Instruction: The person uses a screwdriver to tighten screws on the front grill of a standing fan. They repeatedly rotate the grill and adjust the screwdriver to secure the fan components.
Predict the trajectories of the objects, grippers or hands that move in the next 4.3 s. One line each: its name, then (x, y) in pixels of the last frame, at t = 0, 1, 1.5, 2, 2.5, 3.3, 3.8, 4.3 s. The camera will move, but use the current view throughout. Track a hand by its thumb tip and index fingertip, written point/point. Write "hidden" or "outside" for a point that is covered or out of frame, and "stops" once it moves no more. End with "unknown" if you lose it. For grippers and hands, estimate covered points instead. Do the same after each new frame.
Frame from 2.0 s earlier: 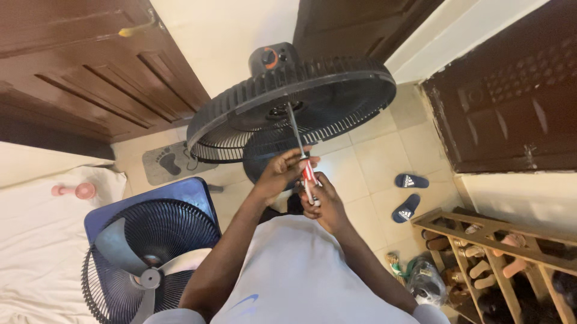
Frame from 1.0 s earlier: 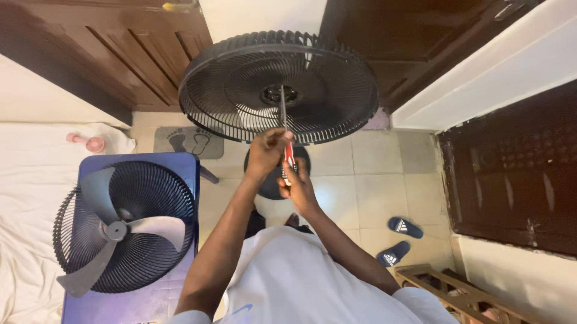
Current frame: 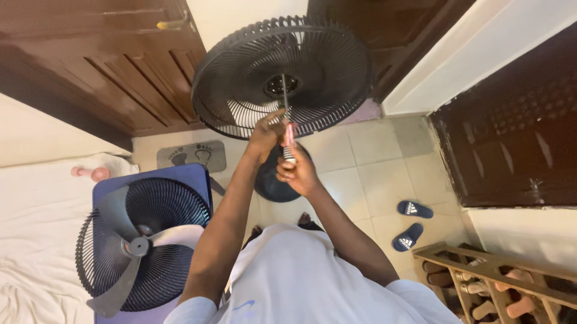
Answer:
red and white handled screwdriver: (288, 128) (290, 120) (289, 123) (295, 129) (289, 124) (292, 122) (286, 117) (287, 113)
left hand: (290, 120)/(288, 110) (287, 117)/(290, 114) (278, 98)/(286, 100) (283, 103)/(288, 103) (280, 103)/(284, 94) (294, 116)/(297, 116) (288, 110)/(291, 109) (286, 112)/(284, 104)
right hand: (293, 143)/(282, 145) (303, 133)/(289, 141) (287, 142)/(297, 136) (299, 134)/(289, 135) (290, 131)/(285, 131) (302, 129)/(287, 136) (297, 133)/(291, 135) (293, 133)/(299, 130)

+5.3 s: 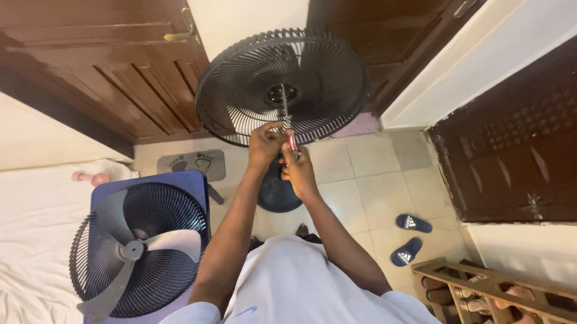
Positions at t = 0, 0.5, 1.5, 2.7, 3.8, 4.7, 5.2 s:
red and white handled screwdriver: (289, 131) (286, 136) (287, 131) (301, 143) (299, 146) (303, 146) (305, 149)
black standing fan with rear grille: (281, 94) (277, 95) (282, 94) (286, 106) (285, 110) stops
left hand: (287, 133)/(282, 125) (290, 132)/(282, 125) (287, 126)/(284, 125) (285, 112)/(287, 112) (238, 86)/(245, 63) (235, 88)/(241, 65) (237, 91)/(235, 65)
right hand: (288, 146)/(288, 149) (286, 148)/(287, 149) (284, 148)/(291, 147) (300, 141)/(294, 145) (297, 151)/(295, 152) (301, 151)/(302, 149) (303, 154)/(301, 156)

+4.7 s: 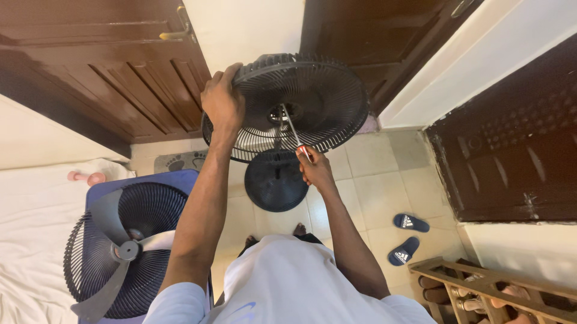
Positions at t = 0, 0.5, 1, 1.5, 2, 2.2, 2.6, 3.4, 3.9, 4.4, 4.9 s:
red and white handled screwdriver: (300, 146) (302, 149) (300, 148) (301, 148) (299, 148) (299, 148) (303, 154) (316, 179) (322, 180) (316, 181) (321, 175)
left hand: (232, 88)/(237, 65) (234, 90)/(231, 65) (234, 91)/(232, 66) (234, 90)/(232, 67) (233, 90)/(231, 66) (234, 90)/(230, 65) (234, 99)/(221, 98) (279, 147)/(291, 139) (276, 148)/(277, 138) (271, 170)/(280, 172) (275, 152)/(277, 151)
right hand: (297, 151)/(299, 149) (300, 154)/(298, 156) (299, 155)/(297, 156) (299, 154)/(297, 156) (297, 154)/(296, 155) (298, 155)/(296, 157) (303, 161)/(299, 162) (318, 188)/(309, 181) (324, 190)/(319, 182) (318, 189)/(316, 190) (326, 185)/(326, 175)

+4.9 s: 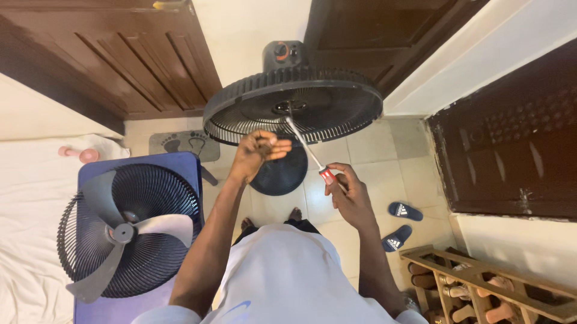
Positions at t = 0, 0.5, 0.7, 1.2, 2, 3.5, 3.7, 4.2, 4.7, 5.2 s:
red and white handled screwdriver: (322, 168) (314, 171) (315, 170) (313, 171) (309, 172) (311, 141) (310, 140) (310, 134) (310, 109) (312, 112)
black standing fan with rear grille: (290, 106) (290, 106) (290, 106) (290, 106) (290, 106) (284, 99) (290, 100) (286, 99) (284, 89) (283, 96)
left hand: (273, 140)/(275, 139) (263, 118)/(272, 122) (264, 117)/(273, 121) (263, 117)/(273, 121) (280, 125)/(287, 125) (245, 11)/(235, 7) (253, 15)/(241, 8) (253, 15)/(242, 11) outside (260, 4)/(248, 1)
right hand: (326, 180)/(327, 168) (322, 186)/(321, 169) (322, 183)/(322, 167) (320, 183)/(320, 168) (311, 183)/(314, 169) (314, 152)/(316, 140) (316, 152)/(318, 139) (314, 149)/(316, 134) (318, 125)/(317, 107) (321, 127)/(322, 108)

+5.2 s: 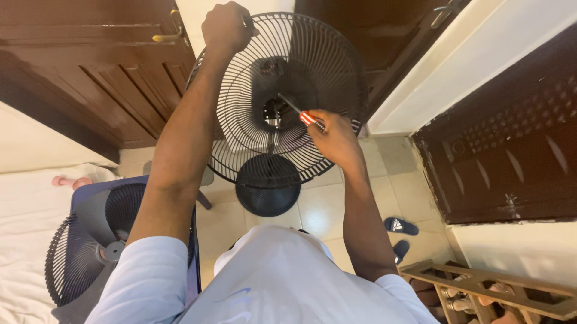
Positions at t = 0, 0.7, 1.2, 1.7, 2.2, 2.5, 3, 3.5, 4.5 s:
red and white handled screwdriver: (302, 114) (300, 117) (293, 122) (282, 134) (279, 132) (282, 134) (279, 133) (290, 128) (284, 130)
black standing fan with rear grille: (278, 108) (275, 104) (271, 101) stops
left hand: (257, 32)/(247, 30) (254, 24)/(249, 28) (251, 30)/(247, 31) (239, 42)/(239, 42) (237, 42)/(239, 46) (236, 41)/(240, 40) (238, 43)/(242, 41) (233, 46)/(237, 45) (232, 47)/(236, 48)
right hand: (311, 126)/(311, 111) (307, 130)/(307, 116) (296, 138)/(299, 120) (289, 142)/(284, 144) (288, 142)/(275, 146) (290, 144)/(279, 152) (286, 141)/(275, 147) (296, 138)/(302, 135) (287, 144)/(293, 142)

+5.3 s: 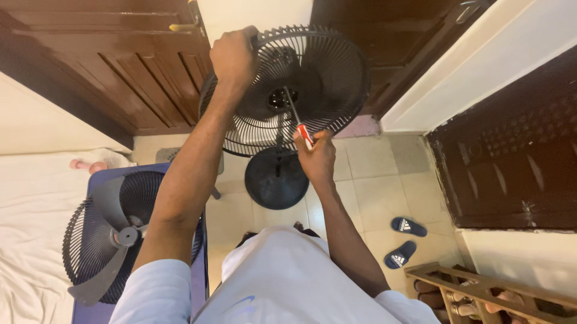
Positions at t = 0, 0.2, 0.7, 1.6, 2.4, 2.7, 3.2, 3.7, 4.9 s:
left hand: (248, 41)/(253, 38) (249, 42)/(253, 41) (251, 44)/(254, 41) (254, 49)/(254, 41) (262, 50)/(256, 35) (275, 60)/(257, 52) (258, 56)/(252, 49) (257, 57)/(248, 55) (254, 55)/(253, 50)
right hand: (299, 139)/(315, 141) (299, 142)/(312, 139) (303, 142)/(311, 138) (304, 137)/(305, 137) (301, 141)/(310, 136) (303, 137)/(291, 139) (296, 152)/(311, 142) (310, 137)/(306, 134) (304, 143)/(309, 146)

